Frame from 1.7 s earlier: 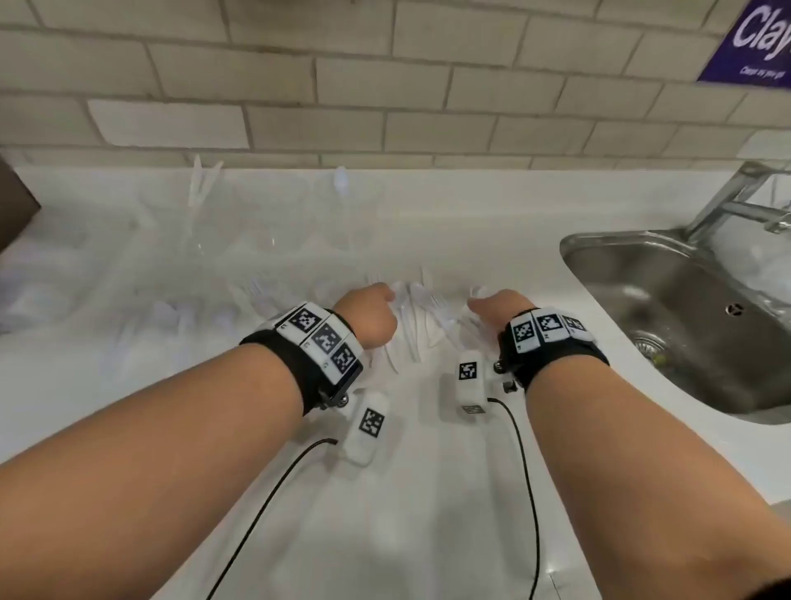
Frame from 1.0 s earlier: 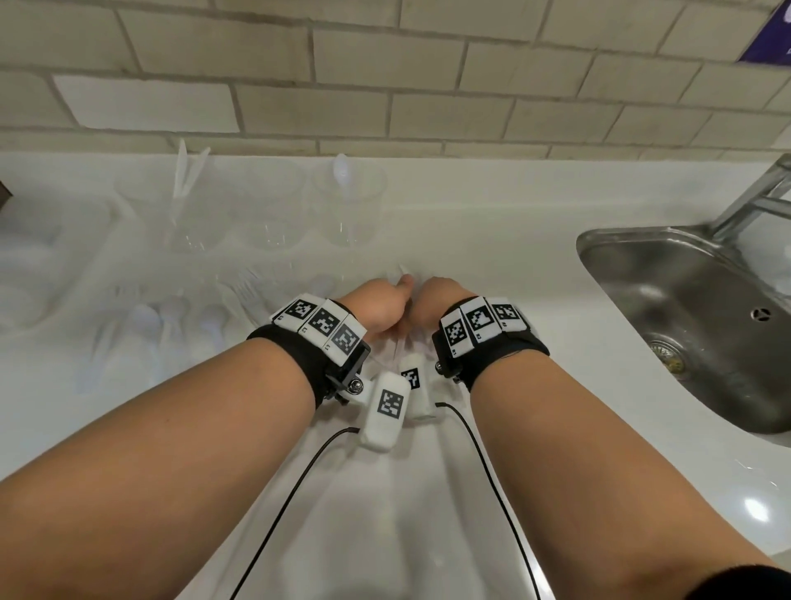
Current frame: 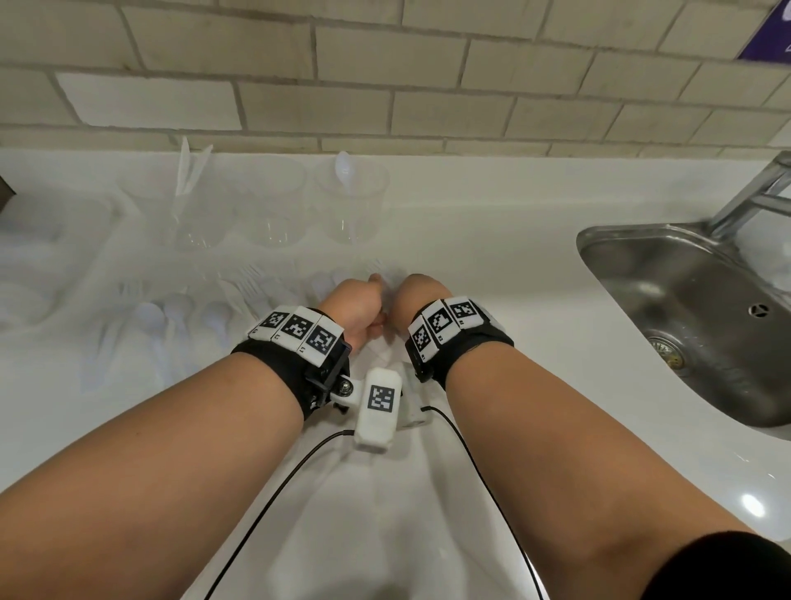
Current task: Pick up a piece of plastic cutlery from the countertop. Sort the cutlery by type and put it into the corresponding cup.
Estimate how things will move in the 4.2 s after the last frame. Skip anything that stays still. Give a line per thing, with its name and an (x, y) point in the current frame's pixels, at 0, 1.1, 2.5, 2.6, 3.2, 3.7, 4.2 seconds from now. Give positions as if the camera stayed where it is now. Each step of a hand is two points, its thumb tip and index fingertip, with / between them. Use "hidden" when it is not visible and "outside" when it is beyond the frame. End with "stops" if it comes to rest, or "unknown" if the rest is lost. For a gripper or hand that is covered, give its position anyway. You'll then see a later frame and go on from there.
bunch of white plastic cutlery: (386, 294) (288, 133) (289, 190) (283, 179) (233, 191) (227, 236) (205, 277)
left hand: (378, 279)/(386, 299) (286, 259)/(358, 308) (270, 267)/(243, 263) (238, 242)/(266, 260) (201, 252)/(268, 275) (110, 164)/(161, 167) (162, 184)/(173, 162)
right hand: (402, 314)/(411, 301) (263, 176)/(266, 171) (251, 218)/(272, 200) (245, 205)/(251, 201) (197, 241)/(216, 215) (212, 289)/(207, 274) (175, 305)/(184, 301)

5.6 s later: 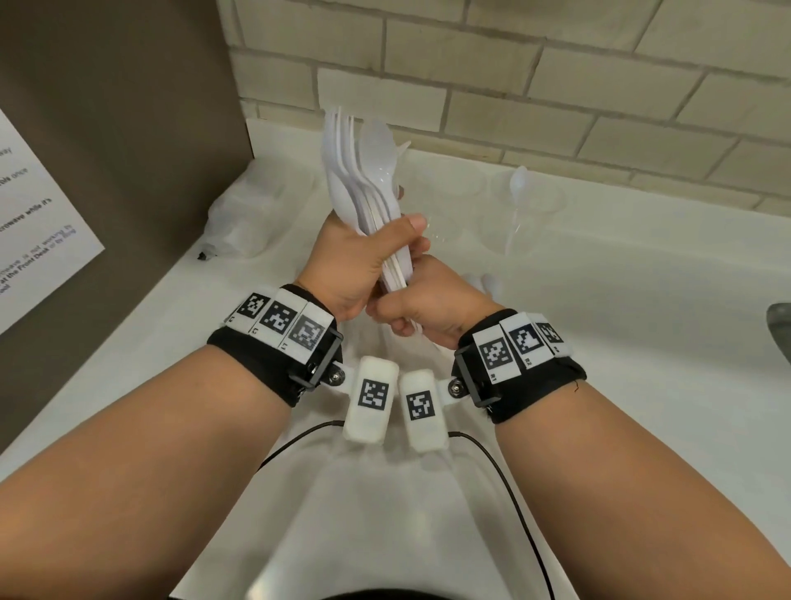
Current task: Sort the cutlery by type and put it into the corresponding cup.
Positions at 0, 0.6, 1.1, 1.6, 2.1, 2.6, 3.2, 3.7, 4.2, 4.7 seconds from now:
bunch of white plastic cutlery: (373, 204) (352, 210) (356, 250) (347, 246) (342, 248) (333, 242) (325, 242) (328, 245) (335, 254) (333, 254)
few white plastic knives: hidden hidden hidden hidden hidden hidden (364, 239) (373, 205) (366, 210) (369, 223)
left hand: (420, 219)/(411, 199) (384, 213)/(384, 225) (381, 240)/(391, 241) (374, 248)/(383, 249) (372, 252)/(386, 245) (361, 231)/(374, 234) (347, 225)/(368, 237) (364, 247)/(364, 244) (368, 266)/(365, 250) (365, 279)/(375, 250)
right hand: (375, 317)/(377, 298) (370, 282)/(383, 253) (375, 220)/(386, 208) (372, 213)/(374, 159) (356, 227)/(358, 213) (339, 264)/(356, 250) (365, 254)/(359, 251) (345, 223)/(343, 211) (331, 232)/(339, 215) (335, 246)/(349, 248)

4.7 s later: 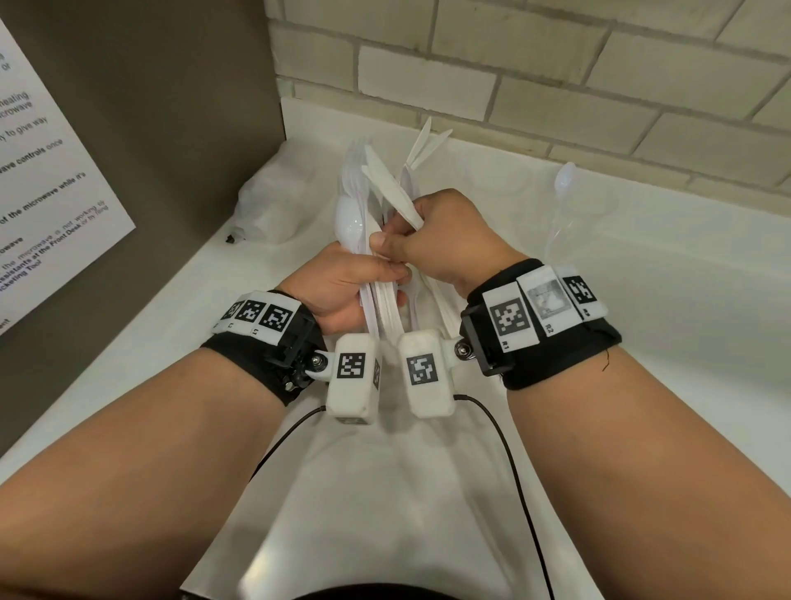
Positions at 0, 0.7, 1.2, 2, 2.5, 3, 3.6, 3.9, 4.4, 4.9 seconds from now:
bunch of white plastic cutlery: (371, 247) (354, 243) (325, 215) (348, 197) (394, 201) (422, 204) (415, 207) (407, 210) (405, 208) (399, 214)
few white plastic knives: (412, 216) (411, 214) (471, 62) (412, 133) (416, 148) stops
few white plastic forks: hidden hidden hidden hidden hidden (485, 167) (488, 170) (480, 183) (469, 188) (495, 181)
left hand: (403, 276)/(417, 247) (375, 240)/(402, 245) (348, 215)/(364, 210) (364, 202)/(374, 200) (418, 207)/(428, 211) (442, 223)/(443, 239) (433, 201)/(445, 211) (426, 193)/(443, 200) (427, 200)/(445, 198) (419, 211)/(429, 226)
right hand: (373, 239)/(387, 242) (393, 218)/(389, 225) (455, 75)/(440, 59) (405, 107)/(437, 92) (404, 169)/(425, 179) (451, 152)/(466, 156) (499, 136)/(483, 143) (441, 160)/(450, 182) (426, 191)/(430, 197) (506, 159)/(502, 167)

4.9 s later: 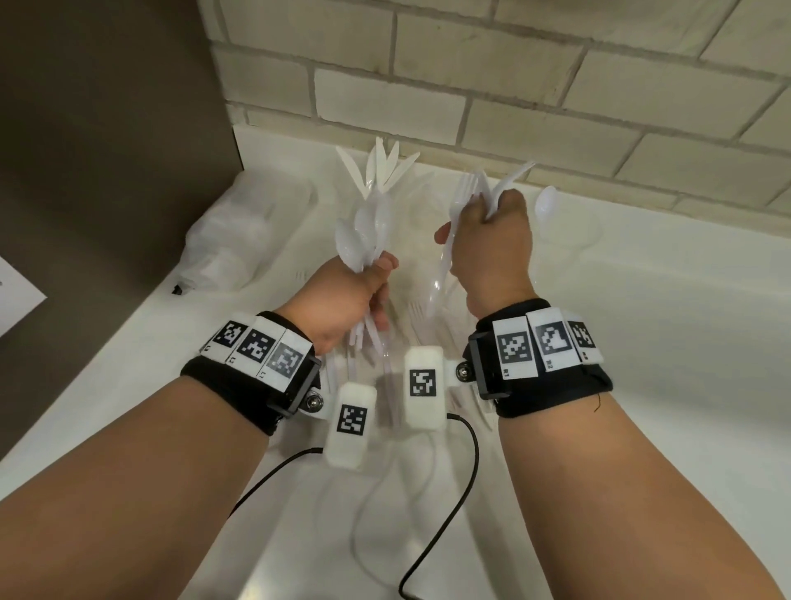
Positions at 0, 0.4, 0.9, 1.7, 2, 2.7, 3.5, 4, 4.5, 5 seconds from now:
bunch of white plastic cutlery: (363, 260) (380, 269) (390, 280) (371, 256) (366, 258) (434, 242) (624, 204) (566, 241) stops
few white plastic forks: (470, 216) (445, 215) (440, 218) (515, 115) (486, 159) (481, 182) (473, 219) stops
bunch of white plastic cutlery: hidden hidden hidden (452, 357) (452, 357) (452, 357) (452, 357) (452, 357) (452, 357) (441, 330)
left hand: (386, 256)/(398, 271) (399, 264)/(418, 272) (412, 285)/(428, 303) (401, 234)/(388, 272) (398, 239)/(386, 271) (439, 280)/(430, 264) (454, 307)/(446, 283) (418, 353)/(437, 324) (405, 333)/(424, 313) (418, 351)/(434, 328)
right hand: (479, 198)/(476, 205) (405, 230)/(408, 208) (403, 232)/(409, 230) (497, 105)/(512, 89) (445, 148)/(473, 144) (411, 244)/(451, 192) (650, 145)/(677, 146) (556, 178)/(582, 148) (520, 329)/(551, 349) (422, 362)/(469, 350)

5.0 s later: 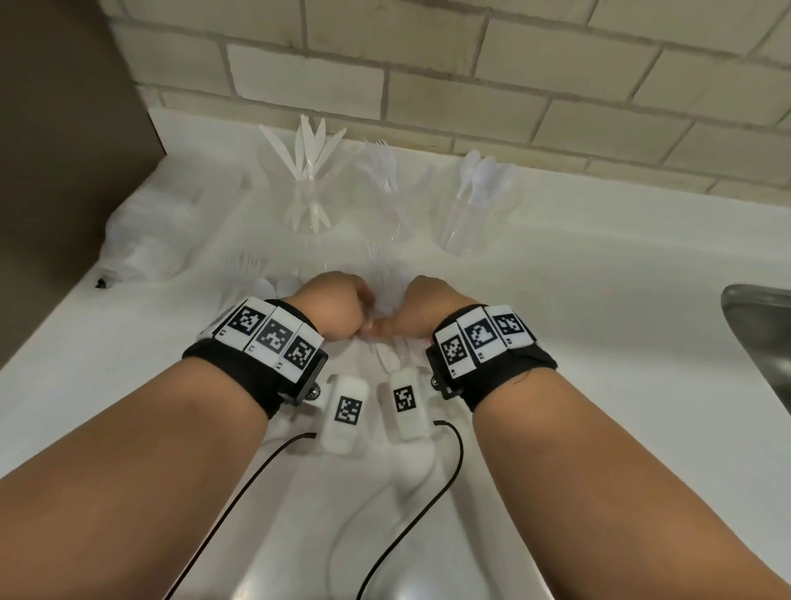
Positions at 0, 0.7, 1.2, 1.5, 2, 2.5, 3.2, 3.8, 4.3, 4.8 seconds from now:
bunch of white plastic cutlery: (386, 303) (362, 285) (370, 279) (347, 287) (346, 275) (416, 167) (363, 198) (328, 233) (322, 223) (300, 224)
left hand: (357, 320)/(372, 298) (346, 319)/(373, 319) (329, 272)/(328, 272) (313, 201)/(323, 214) (330, 217)/(330, 174) (272, 193)/(352, 240) (321, 248)/(357, 247) (367, 239)/(366, 238) (360, 233)/(373, 245) (331, 234)/(317, 234)
right hand: (360, 329)/(408, 316) (363, 319)/(378, 318) (392, 318)/(396, 307) (376, 319)/(370, 303) (340, 320)/(336, 310) (376, 186)/(375, 172) (312, 236)/(319, 221) (295, 306)/(282, 277) (310, 321)/(303, 314) (310, 197)/(304, 197)

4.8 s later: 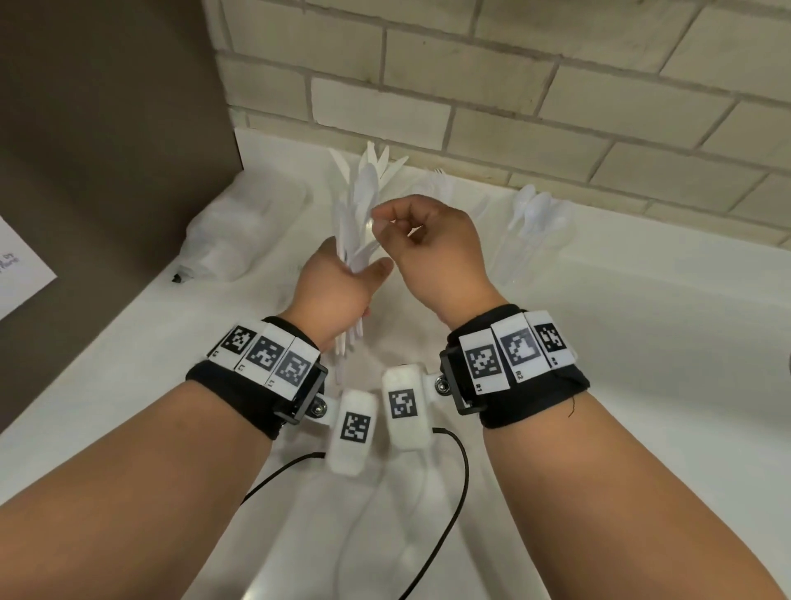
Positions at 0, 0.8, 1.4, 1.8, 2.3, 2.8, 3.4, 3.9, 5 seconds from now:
bunch of white plastic cutlery: (356, 241) (384, 253) (377, 250) (370, 244) (376, 241) (368, 245) (342, 246) (296, 235) (397, 282)
few white plastic knives: hidden (470, 179) (437, 234) (422, 242) (420, 244) (413, 243) (463, 130) (384, 123) (365, 190)
left hand: (389, 255)/(375, 253) (379, 276)/(367, 265) (393, 276)/(365, 260) (379, 272)/(356, 253) (391, 283)/(369, 258) (398, 272)/(372, 260) (361, 258)/(340, 259) (322, 252)/(307, 255) (411, 286)/(427, 300)
right hand: (377, 220)/(372, 220) (511, 146)/(496, 162) (402, 236)/(420, 215) (376, 233)/(401, 245) (393, 242)/(400, 257) (407, 227)/(401, 235) (472, 121)/(458, 109) (389, 117)/(383, 103) (429, 213)/(417, 238)

